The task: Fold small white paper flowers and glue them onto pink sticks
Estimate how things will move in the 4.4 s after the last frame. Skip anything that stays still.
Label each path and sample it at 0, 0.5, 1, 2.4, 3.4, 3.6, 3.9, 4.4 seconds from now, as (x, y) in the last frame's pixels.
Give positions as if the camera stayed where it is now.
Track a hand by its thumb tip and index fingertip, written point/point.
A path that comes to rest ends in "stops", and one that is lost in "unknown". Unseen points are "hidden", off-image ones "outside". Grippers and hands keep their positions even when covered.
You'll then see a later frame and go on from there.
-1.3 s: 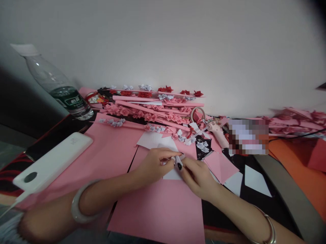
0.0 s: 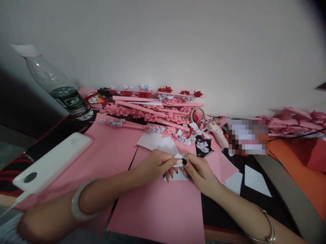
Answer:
left hand: (180, 161)/(176, 174) (181, 165)/(178, 174) (181, 160)/(181, 173) (183, 166)/(183, 164) (183, 169)/(178, 169) (182, 169)/(177, 169) (182, 168)/(176, 169) (183, 169)/(179, 170)
right hand: (184, 162)/(185, 171) (184, 162)/(185, 171) (185, 161)/(189, 172) (188, 158)/(188, 162) (183, 160)/(188, 165) stops

